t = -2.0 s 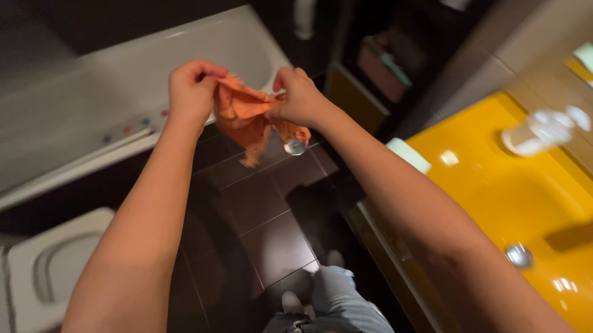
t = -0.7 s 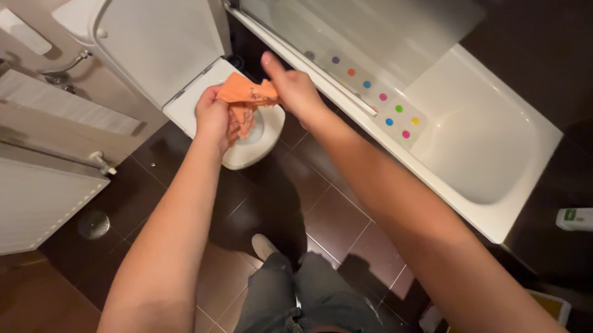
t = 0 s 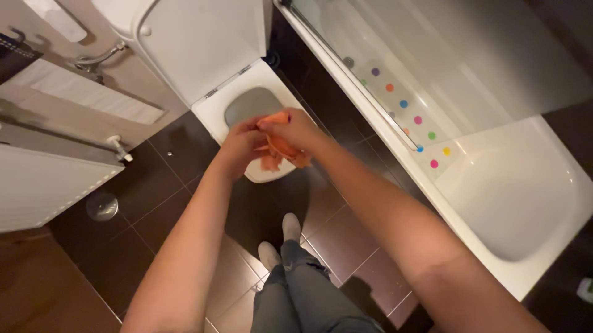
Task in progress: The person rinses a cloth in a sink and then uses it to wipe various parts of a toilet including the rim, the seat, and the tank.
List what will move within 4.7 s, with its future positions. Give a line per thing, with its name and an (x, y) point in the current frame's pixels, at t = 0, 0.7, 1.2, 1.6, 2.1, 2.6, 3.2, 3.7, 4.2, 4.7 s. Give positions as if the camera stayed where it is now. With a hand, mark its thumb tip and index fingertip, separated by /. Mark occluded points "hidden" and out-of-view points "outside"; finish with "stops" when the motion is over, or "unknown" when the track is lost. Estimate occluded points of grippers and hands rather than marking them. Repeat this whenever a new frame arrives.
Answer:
orange cloth: (278, 139) (235, 136) (225, 123) (217, 131) (212, 128) (204, 107) (241, 100) (278, 90) (283, 98) (295, 109)
left hand: (267, 133)/(275, 120) (221, 130)/(224, 119) (221, 119)/(227, 118) (207, 115)/(201, 107) (202, 125)/(202, 121) (194, 122)/(197, 121) (223, 108)/(221, 104) (250, 104)/(249, 102) (277, 110)/(276, 104) (293, 119)/(294, 114)
right hand: (262, 124)/(265, 122) (252, 136)/(249, 126) (222, 149)/(212, 109) (224, 136)/(217, 112) (212, 150)/(206, 136) (195, 122)/(204, 103) (240, 94)/(246, 83) (282, 98)/(281, 80) (285, 110)/(285, 89) (296, 124)/(295, 106)

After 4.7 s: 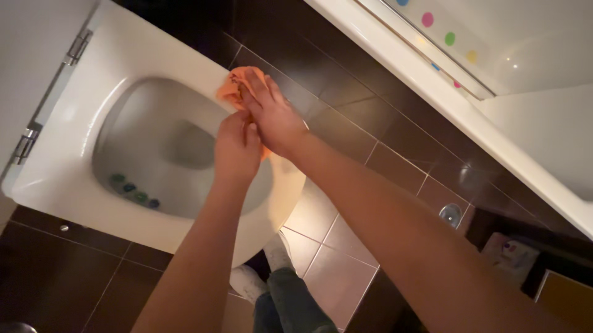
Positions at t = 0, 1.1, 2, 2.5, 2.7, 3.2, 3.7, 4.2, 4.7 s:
orange cloth: (245, 93) (222, 230) (87, 174) (109, 86) (163, 49) (254, 108) (279, 165) (286, 229) (292, 221)
white toilet seat: (162, 143) (162, 143) (162, 143) (162, 143) (162, 143) (162, 143) (162, 143) (162, 143) (179, 142)
left hand: (251, 125)/(249, 111) (198, 232)/(188, 223) (43, 173)/(26, 165) (108, 114)/(79, 90) (163, 86)/(142, 62) (237, 117)/(230, 101) (263, 183)/(265, 163) (262, 229)/(263, 211) (279, 222)/(278, 216)
right hand: (258, 123)/(242, 87) (220, 258)/(210, 243) (62, 202)/(41, 166) (118, 114)/(91, 80) (175, 76)/(156, 56) (258, 124)/(245, 94) (274, 187)/(271, 154) (285, 233)/(294, 202) (284, 224)/(289, 204)

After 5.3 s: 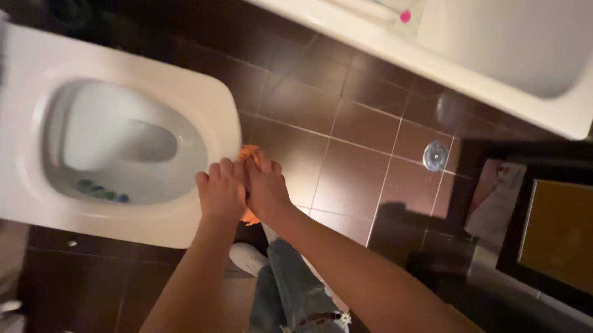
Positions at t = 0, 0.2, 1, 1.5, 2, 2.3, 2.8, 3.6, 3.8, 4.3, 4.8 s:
orange cloth: (249, 176) (239, 161) outside outside outside outside outside outside outside outside outside
white toilet seat: (116, 139) (102, 154) outside outside outside outside outside outside outside outside outside
left hand: (238, 190)/(237, 171) (226, 195)/(221, 182) outside outside outside outside outside outside outside unknown
right hand: (245, 186)/(245, 160) (238, 175)/(233, 144) outside unknown

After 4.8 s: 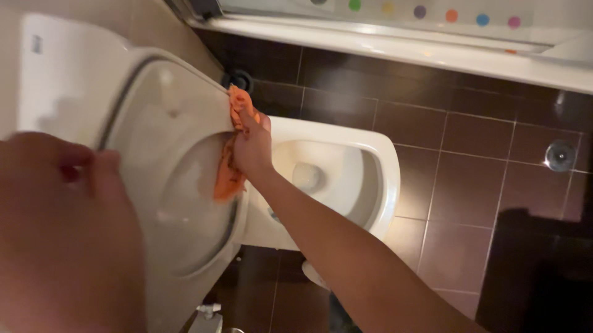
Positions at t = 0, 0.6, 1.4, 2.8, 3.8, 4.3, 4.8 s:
orange cloth: (233, 141) (245, 183) (241, 217) (182, 300) (263, 298) (356, 283) (323, 245)
white toilet seat: (190, 190) (184, 189) (206, 178) stops
left hand: (113, 166)/(87, 174) (102, 150)/(78, 154) (207, 271)/(197, 265) outside (291, 307)/(295, 305) (353, 295)/(348, 292) (322, 267)/(319, 264)
right hand: (246, 134)/(241, 109) (252, 167)/(253, 166) (244, 222)/(238, 209) (191, 303)/(195, 279) (277, 289)/(251, 286) (361, 277)/(337, 280) (325, 237)/(304, 240)

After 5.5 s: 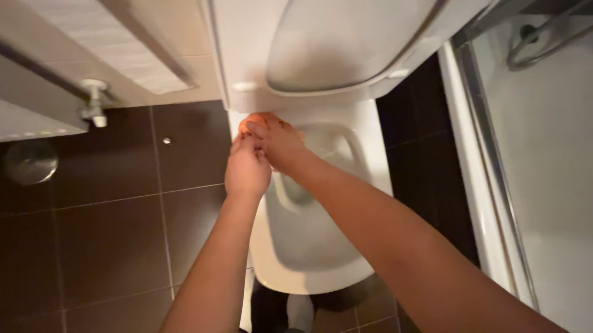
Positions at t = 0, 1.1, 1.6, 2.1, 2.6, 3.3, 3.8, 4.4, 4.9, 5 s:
orange cloth: (258, 128) (373, 186) (373, 232) (348, 268) (316, 285) (259, 261) (257, 202) (255, 173) (255, 213) (257, 226)
left hand: (259, 150)/(260, 146) (347, 190)/(352, 183) (345, 245)/(348, 237) (312, 279)/(314, 270) (284, 286)/(287, 276) (249, 263)/(250, 255) (250, 214)/(250, 204) (233, 186)/(236, 188) (244, 235)/(242, 230) (246, 246)/(244, 242)
right hand: (257, 145)/(247, 136) (374, 198)/(366, 171) (370, 253)/(373, 220) (341, 284)/(353, 250) (303, 308)/(317, 266) (240, 278)/(247, 250) (245, 198)/(249, 183) (245, 186)/(242, 161) (249, 226)/(247, 199) (250, 238)/(249, 211)

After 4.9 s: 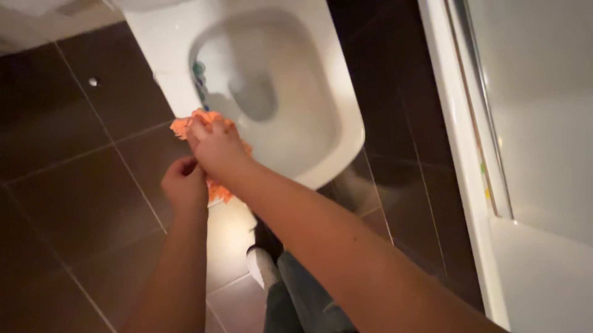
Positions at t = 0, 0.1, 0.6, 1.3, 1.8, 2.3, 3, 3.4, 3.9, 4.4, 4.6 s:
orange cloth: (208, 139) (213, 151) (253, 186) (312, 163) (335, 131) (327, 108) (314, 58) (306, 36) (317, 68) (331, 122) (325, 142)
left hand: (203, 163)/(201, 159) (209, 174)/(207, 171) (232, 214)/(237, 204) (293, 188)/(293, 178) (289, 165)/(290, 153) (277, 125)/(277, 120) (268, 97)/(267, 94) (264, 89)/(261, 87) (270, 103)/(266, 100) (276, 140)/(271, 137) (283, 149)/(278, 144)
right hand: (205, 154)/(193, 125) (210, 165)/(199, 138) (244, 206)/(234, 185) (319, 195)/(300, 167) (346, 167)/(320, 137) (337, 137)/(313, 111) (307, 60)/(289, 52) (302, 38)/(284, 34) (321, 76)/(295, 59) (331, 134)/(314, 111) (329, 154)/(312, 131)

